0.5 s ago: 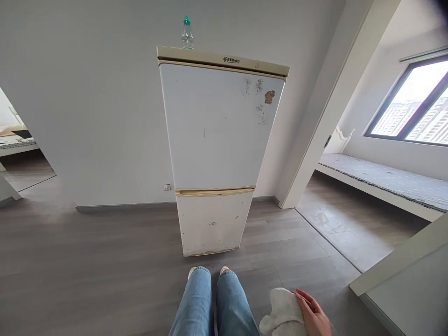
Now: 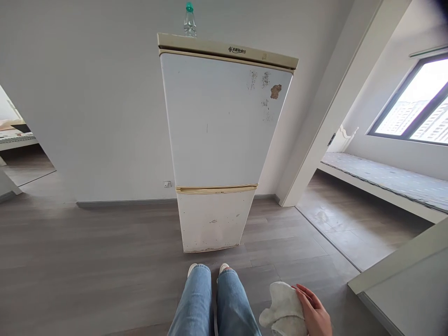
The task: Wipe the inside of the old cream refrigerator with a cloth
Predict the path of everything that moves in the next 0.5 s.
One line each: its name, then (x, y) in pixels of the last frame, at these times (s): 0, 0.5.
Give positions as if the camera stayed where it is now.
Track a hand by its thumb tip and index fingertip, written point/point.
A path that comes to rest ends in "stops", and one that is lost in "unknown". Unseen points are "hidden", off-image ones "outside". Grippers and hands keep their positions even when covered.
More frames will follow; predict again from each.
white cleaning cloth: (283, 311) (269, 282)
right hand: (297, 287)/(296, 288) (285, 257)/(280, 252)

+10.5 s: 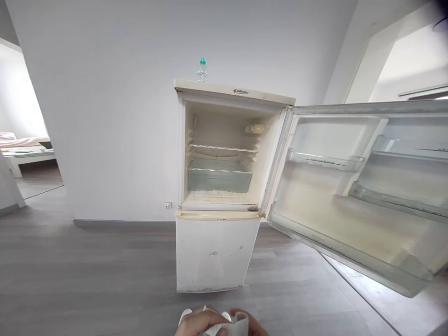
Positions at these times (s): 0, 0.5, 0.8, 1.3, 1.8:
white cleaning cloth: hidden hidden (240, 320) (235, 326) outside

